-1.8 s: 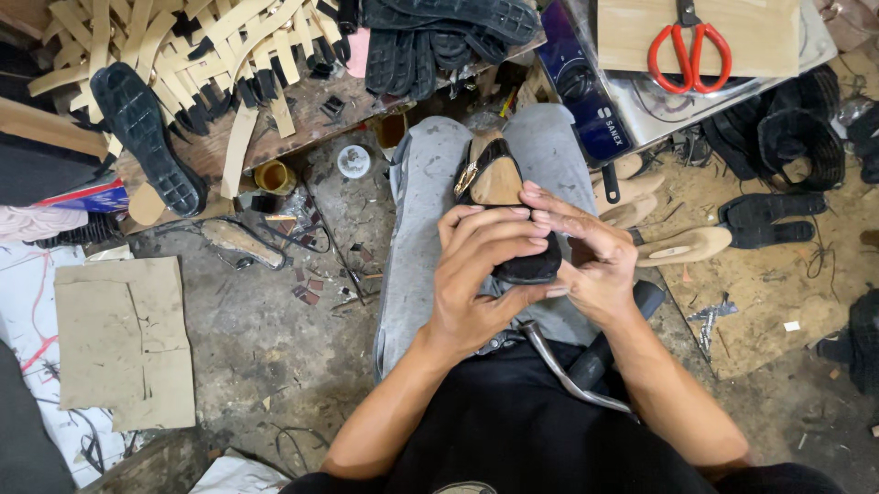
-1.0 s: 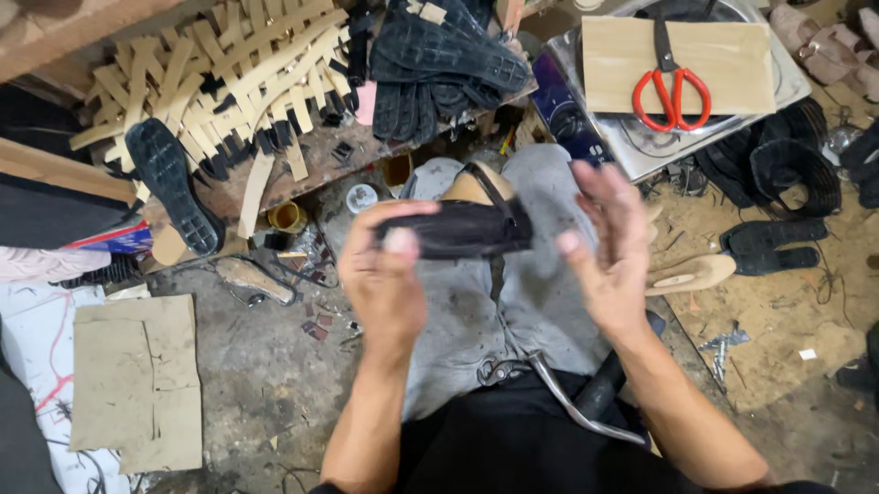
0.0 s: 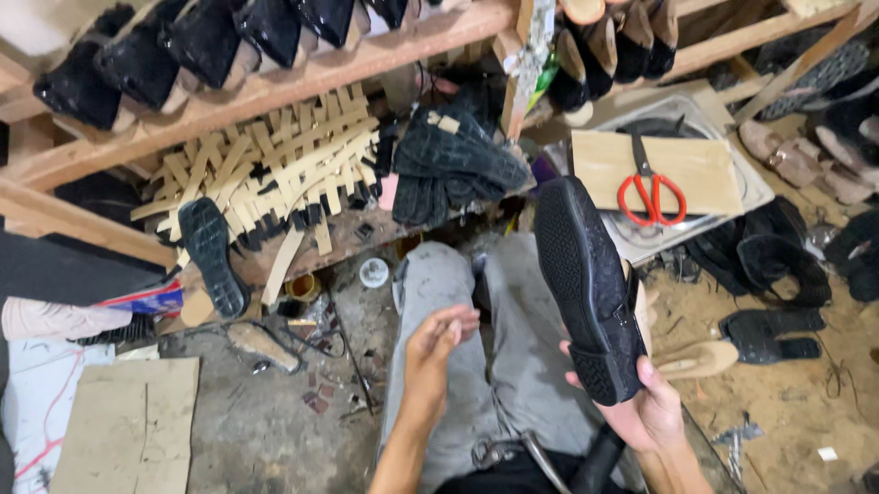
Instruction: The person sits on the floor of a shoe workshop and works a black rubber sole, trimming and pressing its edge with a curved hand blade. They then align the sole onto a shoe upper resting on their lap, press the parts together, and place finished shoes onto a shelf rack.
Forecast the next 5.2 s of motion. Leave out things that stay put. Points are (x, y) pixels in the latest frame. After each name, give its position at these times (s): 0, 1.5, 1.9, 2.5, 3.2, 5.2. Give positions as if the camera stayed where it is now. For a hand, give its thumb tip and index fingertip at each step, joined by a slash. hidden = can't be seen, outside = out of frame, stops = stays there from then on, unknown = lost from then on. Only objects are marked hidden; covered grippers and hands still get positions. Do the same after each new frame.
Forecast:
black buckled shoe with rubber sole: (588, 288) hidden (730, 0) stops

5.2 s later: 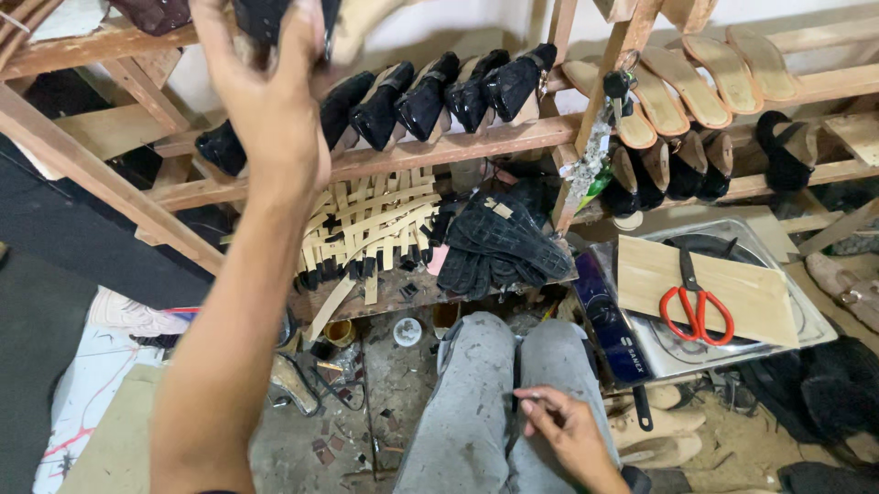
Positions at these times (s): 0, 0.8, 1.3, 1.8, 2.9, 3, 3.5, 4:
black shoe upper on last, without sole: (291, 25) (537, 412) (524, 420) (541, 429) (535, 444) (533, 444) (529, 448) (523, 445)
curved metal hammer with black handle: hidden outside outside (656, 484) (660, 387) (628, 395) (678, 441) (637, 456)
left hand: (320, 83)/(261, 46) (536, 403)/(531, 353) (528, 411)/(524, 360) (563, 403)/(554, 356) (551, 408)/(547, 365) (550, 407)/(547, 365) (540, 409)/(538, 366) (535, 408)/(533, 364)
right hand: (525, 404)/(515, 393) (536, 488)/(547, 406) outside outside/(677, 493) (612, 417)/(620, 415) (611, 427)/(620, 427) (614, 445)/(611, 451) (596, 475)/(603, 478)

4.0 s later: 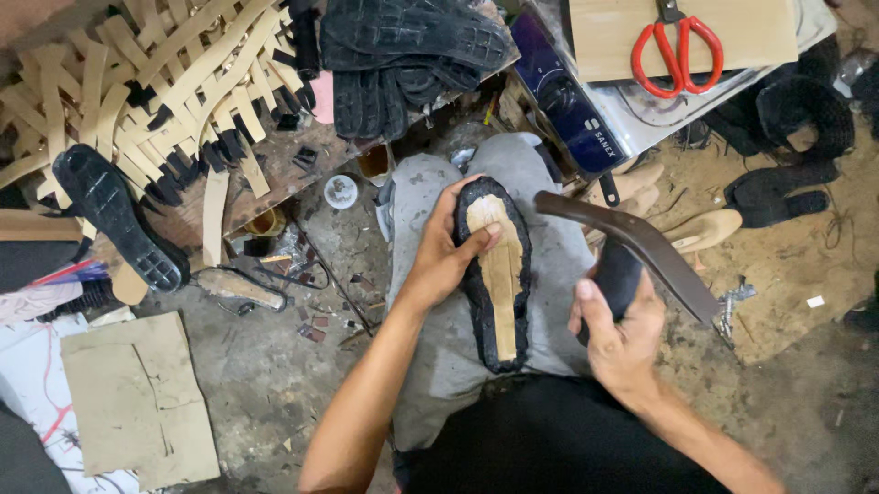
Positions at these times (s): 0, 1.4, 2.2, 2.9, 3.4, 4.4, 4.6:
black shoe upper on last, without sole: (494, 274) (376, 219) (374, 215) (364, 220) (354, 218) (362, 203) (367, 207)
curved metal hammer with black handle: (625, 254) (572, 238) (516, 218) (652, 258) (575, 239) (505, 249) (534, 275)
left hand: (497, 232)/(483, 182) (313, 229)/(286, 201) (306, 227)/(286, 205) (286, 237)/(269, 217) (275, 232)/(259, 214) (289, 224)/(254, 210) (293, 220)/(258, 207)
right hand: (578, 281)/(584, 279) (499, 266)/(497, 266) (497, 266)/(501, 247) (569, 296)/(565, 271) (535, 269)/(540, 255) (492, 297)/(496, 282) (476, 302)/(477, 282)

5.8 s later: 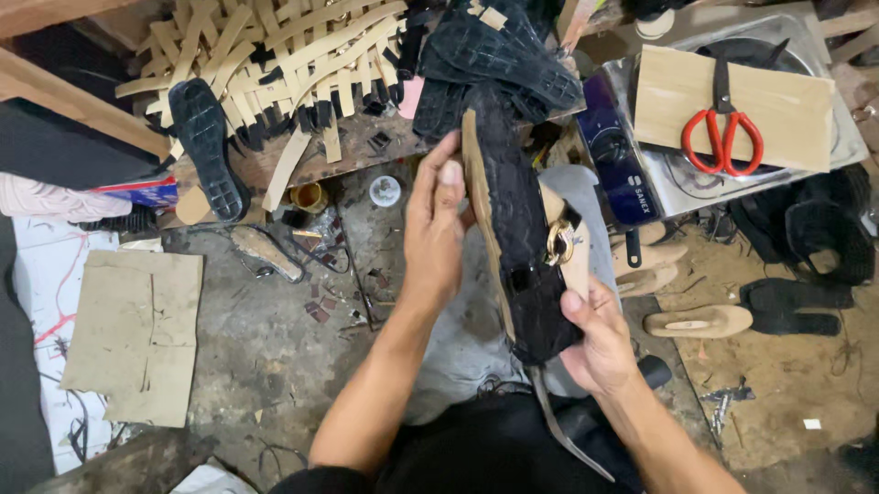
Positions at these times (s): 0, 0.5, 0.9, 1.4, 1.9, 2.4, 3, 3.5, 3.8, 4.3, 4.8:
black shoe upper on last, without sole: (522, 226) (486, 199) (513, 214) (521, 258) stops
stack of black rubber soles: (504, 66) (504, 66) (504, 66) (504, 66) (504, 66) (504, 66) (484, 67) (491, 91) (469, 86) (449, 90) (460, 94)
black rubber sole: (209, 148) (209, 148) (209, 148) (209, 148) (167, 139) (205, 136) (209, 146) stops
left hand: (453, 185)/(471, 158) (435, 239)/(469, 217) (444, 218)/(442, 168) (309, 151)/(290, 131) (178, 133)/(176, 132) (238, 142)/(179, 117) (477, 114)/(481, 92) (470, 88)/(470, 67) (441, 102)/(443, 68) (413, 93)/(427, 66) (423, 100)/(417, 65)
right hand: (571, 297)/(541, 270) (498, 293)/(526, 251) (557, 277)/(521, 264) (588, 265)/(588, 249) (573, 258)/(571, 247) (593, 217)/(590, 203) (509, 103)/(499, 24) (521, 63)/(510, 40) (530, 40)/(515, 28) (517, 49)/(500, 36) (497, 97)/(489, 36)

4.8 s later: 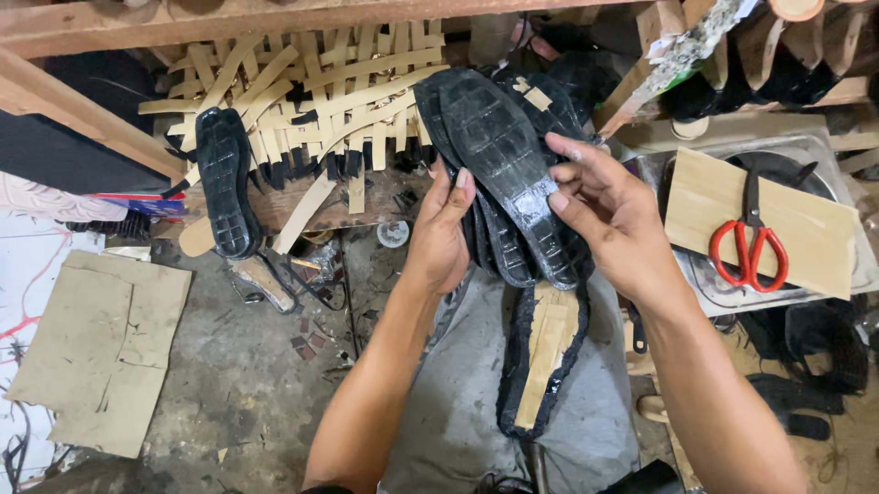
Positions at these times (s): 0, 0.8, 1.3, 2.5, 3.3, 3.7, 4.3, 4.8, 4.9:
black rubber sole with tan patches: (543, 104) (543, 104) (543, 104) (543, 104) (543, 104) (543, 104) (543, 104) (557, 122) (556, 119)
stack of black rubber soles: (501, 176) (531, 196) (540, 211) (534, 218) (531, 223) (515, 230) (256, 182) (283, 172) (282, 170)
left hand: (465, 180)/(461, 141) (485, 202)/(483, 153) (502, 228)/(515, 176) (489, 230)/(509, 184) (509, 240)/(513, 190) (495, 248)/(499, 204) (272, 174)/(260, 149) (292, 167)/(231, 127) (293, 169)/(226, 128)
right hand: (550, 202)/(550, 141) (625, 204)/(641, 148) (632, 242)/(622, 160) (586, 276)/(595, 181) (547, 298)/(587, 192) (542, 292)/(569, 199) (609, 251)/(614, 202) (588, 171)/(600, 123) (573, 177)/(590, 115)

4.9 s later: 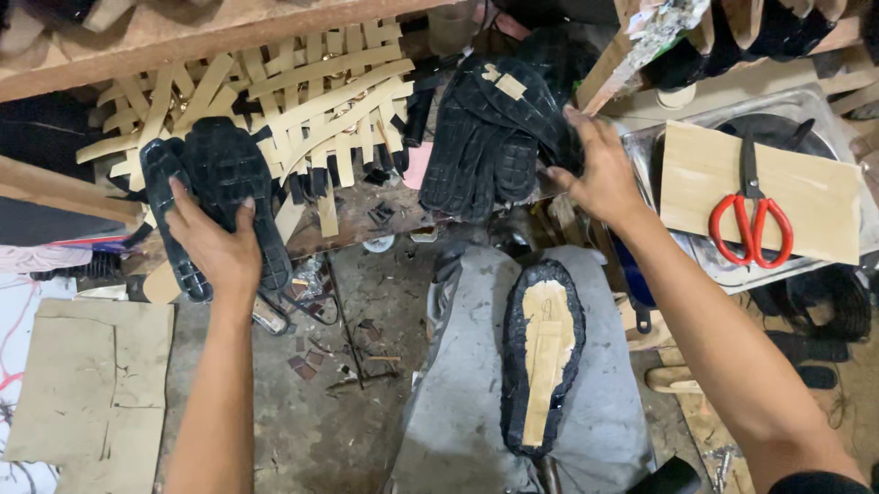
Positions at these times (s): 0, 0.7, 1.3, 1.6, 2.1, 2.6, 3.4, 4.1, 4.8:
black shoe upper on last, without sole: (543, 357) (543, 357) (543, 357) (543, 357) (543, 357) (543, 357) (543, 357) (494, 322) (490, 335)
black rubber sole with tan patches: (529, 107) (508, 144) (540, 142) (546, 142) (567, 122) (559, 114) (573, 157) (594, 298) (571, 397)
black rubber sole: (512, 148) (509, 199) (487, 159) (492, 158) (482, 145) (478, 148) (468, 136) stops
left hand: (250, 196)/(163, 164) (498, 165)/(500, 134) (470, 153)/(480, 107) (479, 155)/(489, 106) (465, 150)/(486, 119) (467, 129)/(468, 98) (509, 200)/(523, 183) (510, 325)/(491, 265) (470, 340)/(486, 263)
right hand: (554, 168)/(565, 100) (557, 214)/(565, 154) (584, 208)/(602, 143) (599, 207)/(612, 145) (589, 168)/(596, 111) (575, 141)/(577, 90) (599, 160)/(601, 105) (584, 334)/(617, 278) (591, 379)/(575, 353)

